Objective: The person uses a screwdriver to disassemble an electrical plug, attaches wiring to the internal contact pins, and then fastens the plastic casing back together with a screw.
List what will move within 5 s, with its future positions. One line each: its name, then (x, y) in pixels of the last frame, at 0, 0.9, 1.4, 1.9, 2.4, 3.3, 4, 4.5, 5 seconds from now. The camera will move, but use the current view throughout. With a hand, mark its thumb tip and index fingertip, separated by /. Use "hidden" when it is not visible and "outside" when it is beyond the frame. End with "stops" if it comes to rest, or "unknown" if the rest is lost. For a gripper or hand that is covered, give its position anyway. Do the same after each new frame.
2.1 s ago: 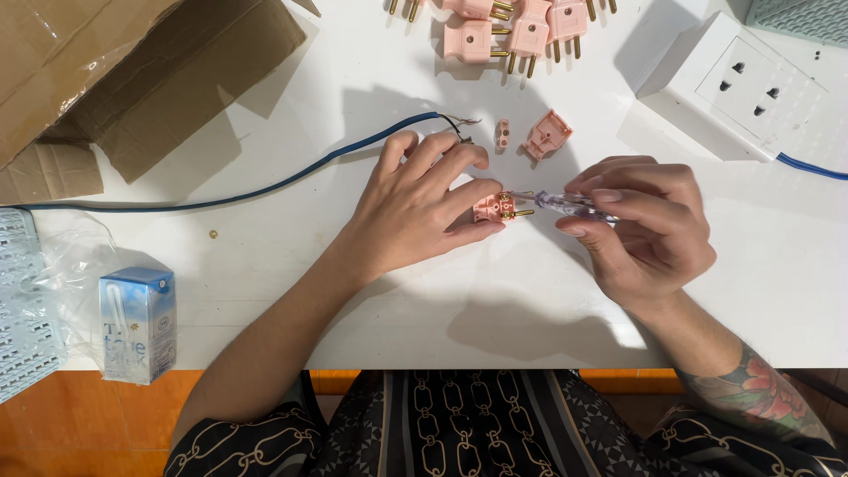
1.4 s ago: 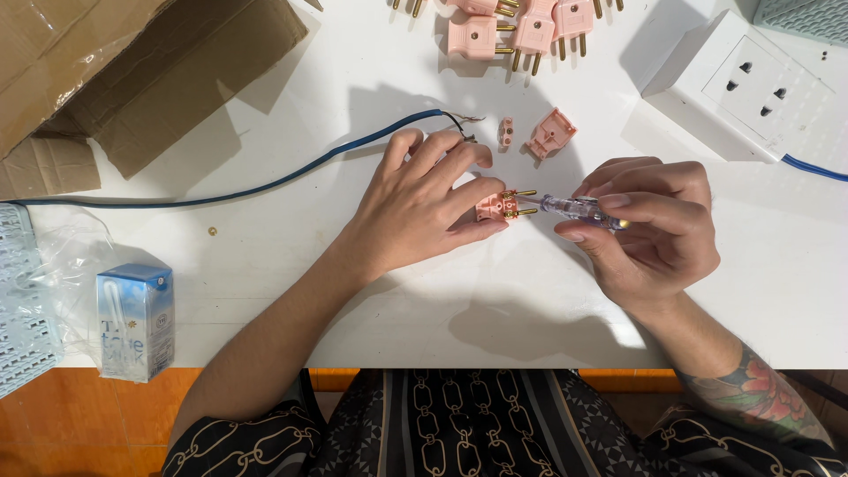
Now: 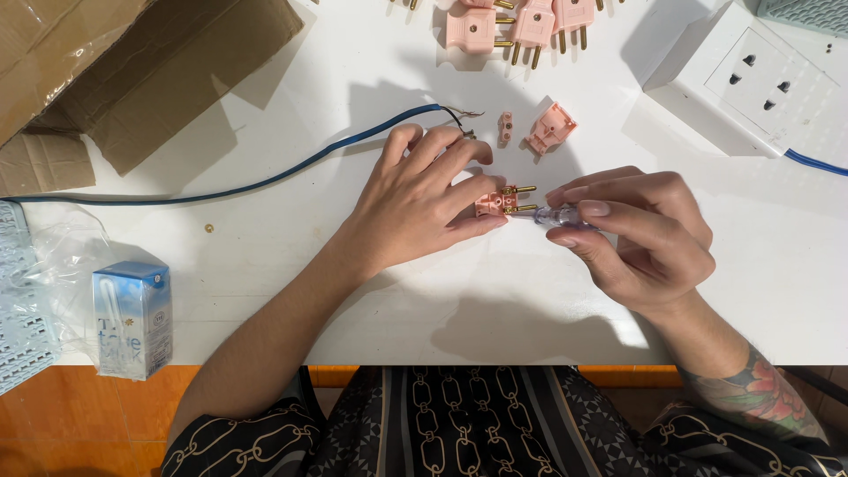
clear-handled tester screwdriver: (554, 216) (550, 220) (554, 219) (555, 220) (555, 215) (665, 138) (617, 142) stops
blue cable with stripped end: (252, 187) (252, 187) (252, 187) (252, 187) (252, 187) (252, 187) (242, 213) stops
left hand: (508, 207)/(484, 187) (509, 211)/(488, 187) (507, 211)/(487, 188) (508, 210)/(485, 189) (507, 209)/(485, 190) (455, 112)/(448, 83) (447, 180)/(450, 186) (460, 186)/(455, 198) (461, 184)/(455, 195)
right hand: (561, 226)/(593, 208) (574, 235)/(571, 213) (583, 243)/(574, 218) (587, 238)/(573, 216) (596, 236)/(580, 215) (672, 157)/(697, 163) (478, 219)/(492, 186) (497, 204)/(500, 197) (515, 209)/(529, 174)

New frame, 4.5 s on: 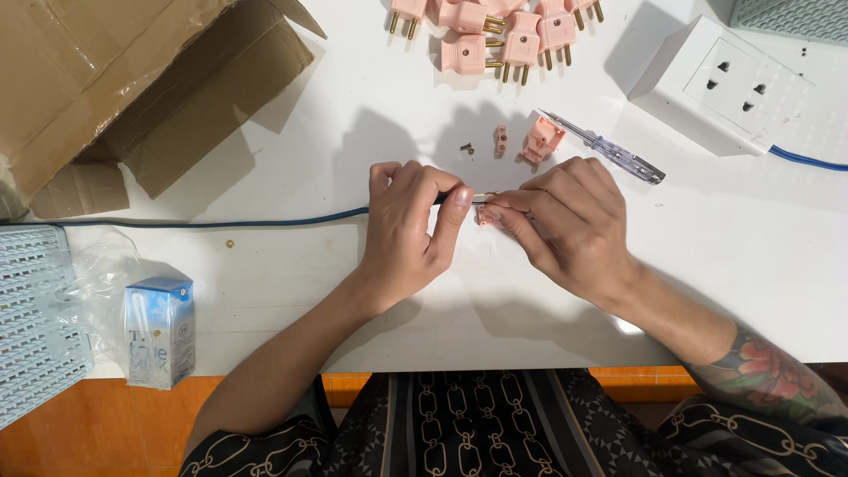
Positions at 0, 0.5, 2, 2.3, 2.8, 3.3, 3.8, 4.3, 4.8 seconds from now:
open pink plug base: (488, 216) (488, 216) (504, 207) (506, 208) (500, 203) stops
brass contact pin: (524, 200) (524, 200) (518, 200) (518, 199) (514, 205) (500, 214) (501, 213) (532, 202) (526, 203)
left hand: (459, 191)/(456, 203) (461, 190)/(455, 201) (508, 238)/(477, 213) (493, 219)/(480, 209) (482, 211)/(475, 214) (486, 214)/(469, 226) (485, 216)/(473, 226) (468, 202)/(474, 212) (473, 203)/(474, 213)
right hand: (495, 207)/(498, 200) (512, 212)/(523, 178) (524, 207)/(527, 184) (523, 200)/(529, 191) (520, 205)/(525, 198) (515, 212)/(508, 211) (508, 212)/(506, 205) (535, 200)/(537, 192) (530, 201)/(531, 193)

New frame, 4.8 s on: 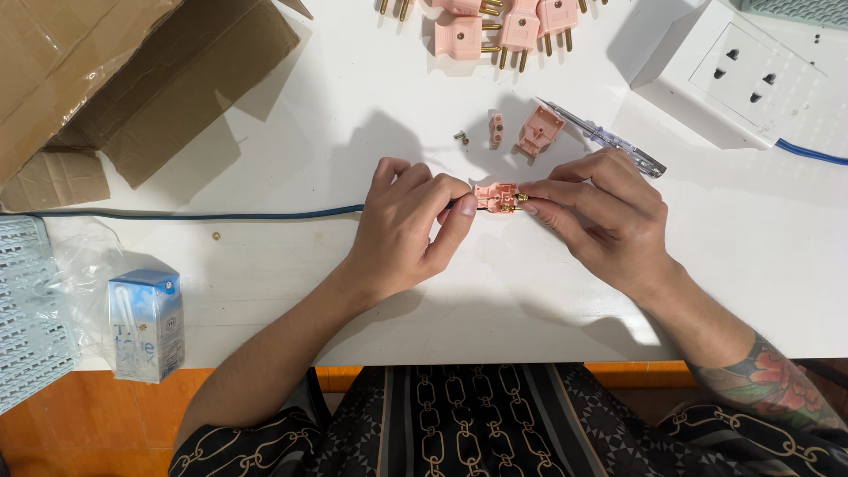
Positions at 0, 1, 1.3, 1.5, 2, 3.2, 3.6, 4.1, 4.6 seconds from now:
brass contact pin: (522, 197) (510, 200) (506, 202) (505, 202) (504, 200) (507, 187) (508, 186) (510, 184) (521, 186)
left hand: (467, 198)/(467, 208) (472, 199)/(470, 208) (475, 201)/(473, 206) (479, 202)/(477, 204) (485, 207)/(482, 201) (480, 205)/(487, 192) (480, 206)/(488, 191) (481, 203)/(496, 187) (479, 202)/(496, 187)
right hand: (526, 196)/(527, 188) (518, 197)/(520, 191) (512, 198)/(514, 192) (511, 199)/(513, 193) (511, 200)/(515, 193) (525, 189)/(523, 191) (530, 188)/(527, 192) (530, 193)/(526, 192) (554, 182)/(558, 169)

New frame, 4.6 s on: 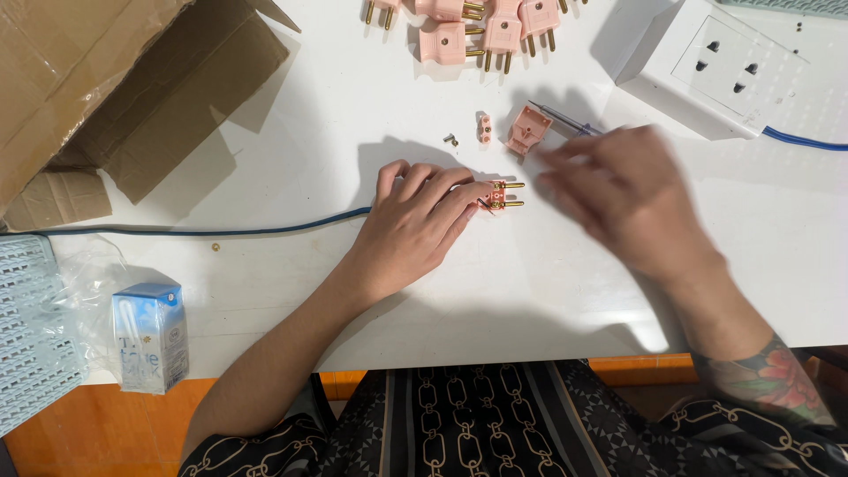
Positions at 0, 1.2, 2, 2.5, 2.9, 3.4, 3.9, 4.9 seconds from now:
clear-handled tester screwdriver: (584, 129) (572, 196) (539, 198) (518, 203) (518, 199) (514, 202) (517, 192) (526, 227)
blue cable with stripped end: (254, 232) (246, 234) (247, 234) (240, 237) (241, 237) (239, 237) (242, 237) (234, 253)
left hand: (470, 203)/(486, 188) (466, 198)/(483, 184) (466, 199)/(482, 188) (468, 202)/(477, 191) (466, 201)/(474, 192) (466, 200)/(478, 188) (471, 204)/(482, 186) (471, 222)/(480, 205)
right hand: (543, 180)/(546, 168) (598, 212)/(602, 162) (540, 218)/(558, 186) (524, 226)/(527, 181) (544, 207)/(532, 178) (516, 220)/(529, 184) (539, 213)/(532, 168) (526, 225)/(522, 192)

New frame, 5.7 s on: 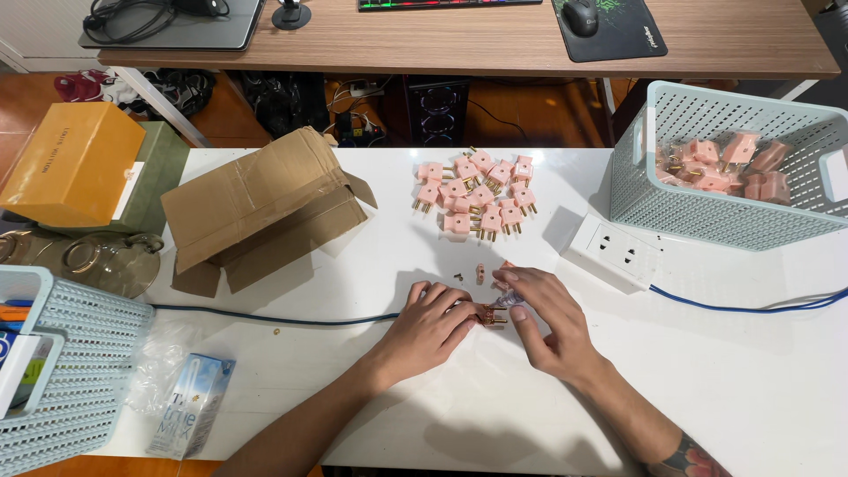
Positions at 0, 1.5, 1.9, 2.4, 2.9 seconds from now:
clear-handled tester screwdriver: (507, 299) (504, 302) (497, 312) (551, 285) (537, 276)
right hand: (509, 306)/(502, 276) (498, 302)/(502, 280) (495, 312)/(492, 291) (538, 283)/(573, 287) (536, 286)/(534, 271)

